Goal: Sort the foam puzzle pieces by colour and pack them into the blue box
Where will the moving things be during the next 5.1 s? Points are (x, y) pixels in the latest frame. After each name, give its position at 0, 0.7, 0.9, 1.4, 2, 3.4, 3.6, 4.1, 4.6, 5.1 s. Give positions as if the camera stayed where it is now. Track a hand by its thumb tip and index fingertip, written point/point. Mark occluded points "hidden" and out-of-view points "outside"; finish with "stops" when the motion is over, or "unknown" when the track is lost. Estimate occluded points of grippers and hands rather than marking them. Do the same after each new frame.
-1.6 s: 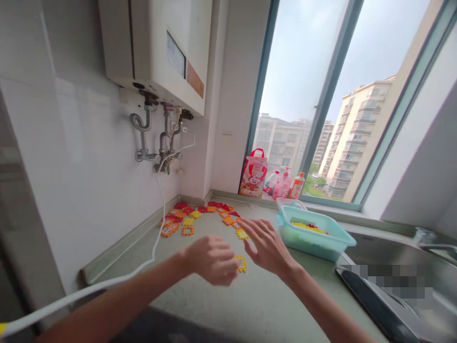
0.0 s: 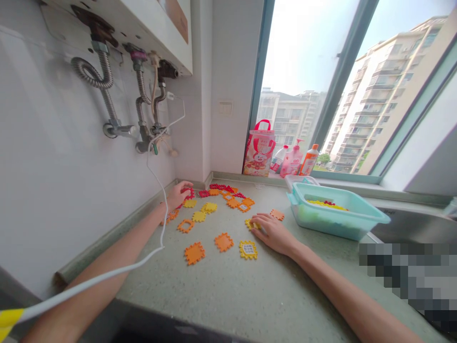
yellow square piece with white grid: (248, 250) (248, 250) (248, 250) (248, 250) (245, 249) (236, 230) (240, 231) (251, 210) (333, 193) hidden
yellow puzzle piece: (251, 224) (251, 226) (251, 225) (253, 226) (249, 246) (237, 228) (241, 229) (253, 208) (337, 193) hidden
yellow puzzle piece: (190, 203) (193, 203) (198, 211) (201, 215) (207, 202) (232, 227) (234, 229) (227, 225) (227, 220) (248, 228)
yellow puzzle piece: (199, 216) (199, 216) (199, 216) (203, 222) (211, 207) (244, 237) (245, 236) (256, 235) (287, 242) (333, 273)
yellow puzzle piece: (209, 207) (209, 207) (209, 207) (209, 207) (209, 207) (232, 231) (234, 231) (227, 228) (227, 222) (248, 230)
left hand: (190, 192)/(192, 189) (193, 209)/(192, 201) (196, 215)/(197, 208) (200, 222)/(200, 214) (207, 207)/(206, 197) (233, 236)/(234, 225) (235, 239)/(239, 225) (226, 231)/(228, 223) (228, 224)/(223, 221) (241, 233)/(244, 217)
right hand: (253, 230)/(250, 225) (255, 230)/(249, 226) (255, 230)/(249, 226) (255, 230)/(251, 226) (252, 257)/(246, 250) (245, 236)/(241, 224) (241, 238)/(239, 230) (262, 217)/(258, 212) (340, 196)/(343, 194) (259, 235)/(251, 223)

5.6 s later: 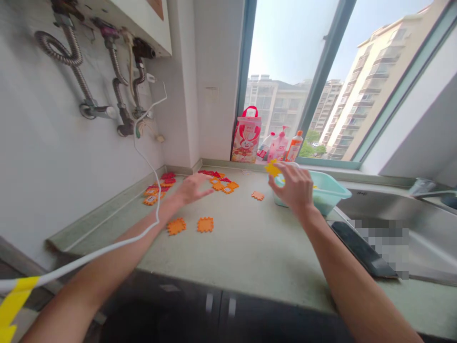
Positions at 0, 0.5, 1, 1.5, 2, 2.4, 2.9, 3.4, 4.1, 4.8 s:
solid orange square piece: (176, 227) (176, 227) (177, 229) (210, 211) (210, 206) (209, 206) (209, 205) (210, 207) (224, 211) (226, 207)
solid orange square piece: (206, 225) (206, 225) (206, 225) (206, 225) (219, 221) (229, 202) (313, 175) hidden hidden hidden
solid orange square piece: (258, 195) (258, 195) (258, 195) (238, 202) (220, 218) (229, 200) (313, 173) hidden hidden hidden
orange square frame piece: (170, 205) (170, 205) (183, 212) (203, 200) hidden hidden hidden hidden (212, 207) (225, 208)
left hand: (211, 192)/(210, 181) (181, 183)/(175, 185) (181, 223)/(182, 209) (210, 206)/(200, 203) (210, 203)/(201, 202) (209, 201)/(199, 202) (209, 200)/(199, 201) (210, 202)/(202, 203) (211, 204)/(208, 198) (216, 215)/(216, 210)
right hand: (273, 179)/(273, 168) (303, 175)/(309, 177) (249, 201)/(248, 187) (241, 207)/(235, 204) (225, 224)/(221, 219) (236, 206)/(233, 202) (310, 179)/(316, 176) (253, 190)/(252, 185) (225, 218)/(229, 207) (232, 211)/(232, 205)

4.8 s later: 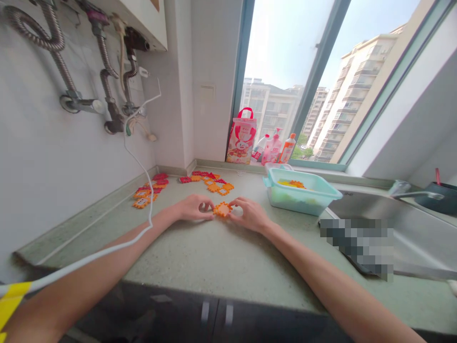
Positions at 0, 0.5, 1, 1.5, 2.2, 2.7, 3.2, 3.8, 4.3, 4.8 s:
solid orange square piece: (223, 210) (221, 212) (222, 213) (262, 173) hidden hidden hidden hidden hidden hidden
orange square frame piece: (221, 211) (221, 213) (221, 214) (262, 174) hidden hidden hidden hidden hidden hidden
orange square piece with pale centre: hidden hidden hidden (190, 192) (223, 238) stops
orange square piece with white grid: hidden hidden hidden hidden hidden (228, 191) (234, 209) (240, 220) stops
orange square frame piece: hidden (228, 187) (228, 187) (228, 187) (228, 187) (233, 187) (235, 197) (234, 202) (241, 207) (245, 215)
orange square frame piece: hidden hidden hidden hidden hidden hidden hidden (212, 181) (212, 197) (215, 206)
left hand: (213, 218)/(212, 212) (187, 196)/(189, 186) (178, 191)/(171, 190) (194, 195)/(187, 196) (202, 196)/(203, 185) (206, 186)/(203, 180) (207, 212)/(211, 200) (212, 182)/(214, 183) (211, 195)/(211, 198) (209, 201)/(213, 203)
right hand: (228, 213)/(229, 207) (226, 218)/(223, 214) (223, 219)/(221, 214) (263, 182)/(262, 177) (252, 191)/(250, 183) (224, 193)/(224, 188) (232, 206)/(231, 200) (235, 215)/(231, 207) (240, 219)/(238, 214) (256, 218)/(240, 212)

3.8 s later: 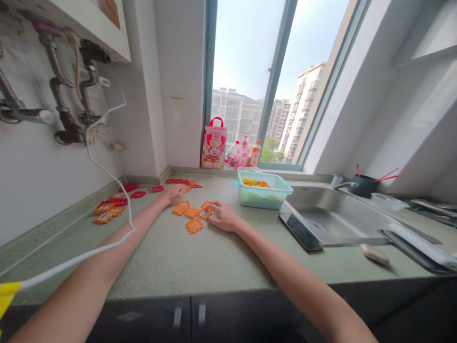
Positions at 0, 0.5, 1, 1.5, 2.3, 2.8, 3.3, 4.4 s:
orange square piece with white grid: (204, 215) (204, 215) (204, 215) (204, 215) (204, 219) (205, 212) (207, 208) (218, 204)
orange square frame piece: (207, 206) (213, 210) (217, 217) (219, 213) (213, 221) (213, 214) (213, 210) (222, 204)
solid orange square piece: (191, 212) (191, 212) (191, 212) (191, 212) (191, 212) (195, 215) (197, 212) (205, 221)
orange square frame piece: (187, 189) (187, 204) (189, 212) (185, 205) (174, 201) (183, 202) (182, 205) (202, 217)
left hand: (186, 190)/(190, 190) (186, 202)/(185, 205) (182, 208)/(187, 209) (176, 208)/(181, 200) (173, 204)/(176, 199) (182, 203)/(185, 199) (183, 209)/(185, 204) (201, 226)/(203, 221)
right hand: (208, 218)/(205, 211) (213, 222)/(212, 217) (228, 219)/(213, 215) (221, 217)/(219, 212) (217, 229)/(212, 225) (216, 222)/(210, 216) (216, 218)/(210, 212) (224, 212)/(220, 207)

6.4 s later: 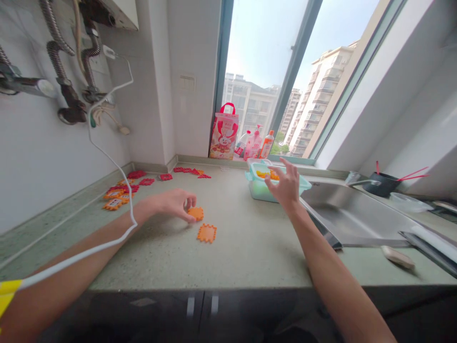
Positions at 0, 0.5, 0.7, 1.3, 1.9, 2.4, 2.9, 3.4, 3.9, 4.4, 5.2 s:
orange square piece with pale centre: (207, 233) (210, 227) (217, 203) (212, 215) (296, 164) hidden hidden hidden hidden hidden hidden
solid orange square piece: (195, 213) (198, 210) (206, 214) (210, 217) (296, 166) hidden hidden hidden hidden hidden hidden
orange square piece with pale centre: (199, 171) (199, 171) (199, 171) (199, 171) (204, 175) (208, 178) (215, 201) (227, 203) (296, 162) hidden hidden
red triangle piece: (204, 176) (204, 176) (204, 176) (204, 176) (209, 180) (213, 182) (221, 216) (221, 216) (221, 216) (221, 216) (226, 196)
red triangle piece: hidden hidden hidden hidden hidden hidden (210, 191) (200, 191) stops
orange square piece with white grid: (114, 204) (114, 204) (114, 204) (114, 204) (114, 204) (114, 204) (114, 204) (114, 204) hidden hidden (200, 209)
left hand: (192, 222)/(191, 210) (194, 218)/(193, 208) (203, 221)/(200, 211) (199, 203)/(204, 196) (210, 183)/(205, 171) (213, 188)/(213, 182) (213, 215)/(219, 192) (204, 202)/(201, 192) unknown
right hand: (266, 177)/(267, 170) (214, 234)/(207, 228) (218, 213)/(214, 208) (216, 223)/(210, 218) (294, 169)/(296, 164) (287, 173)/(290, 170) (226, 208)/(219, 203) (229, 207)/(231, 208) (289, 169)/(291, 164) (280, 171)/(277, 167) (227, 209)/(223, 199)

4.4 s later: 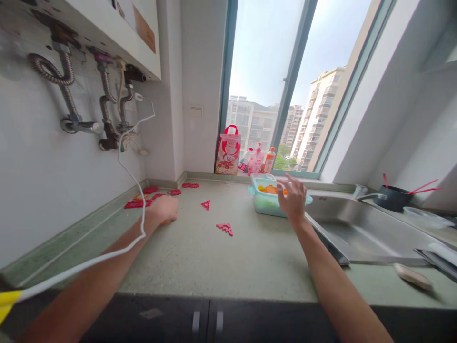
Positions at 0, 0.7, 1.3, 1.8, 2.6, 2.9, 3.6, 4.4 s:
red triangle piece: (226, 229) (230, 209) (232, 206) stops
orange square piece with white grid: hidden (206, 222) (206, 222) (216, 228) (220, 222) (215, 225) (208, 223) (210, 224)
orange square frame piece: hidden (203, 212) (205, 212) (219, 213) (226, 212) (228, 217) (228, 222) (278, 190)
right hand: (279, 185)/(277, 182) (231, 222)/(227, 212) (221, 230)/(212, 224) (221, 236)/(215, 231) (230, 216)/(227, 213) (229, 223)/(229, 218) (233, 228)/(229, 222) (273, 185)/(274, 183)

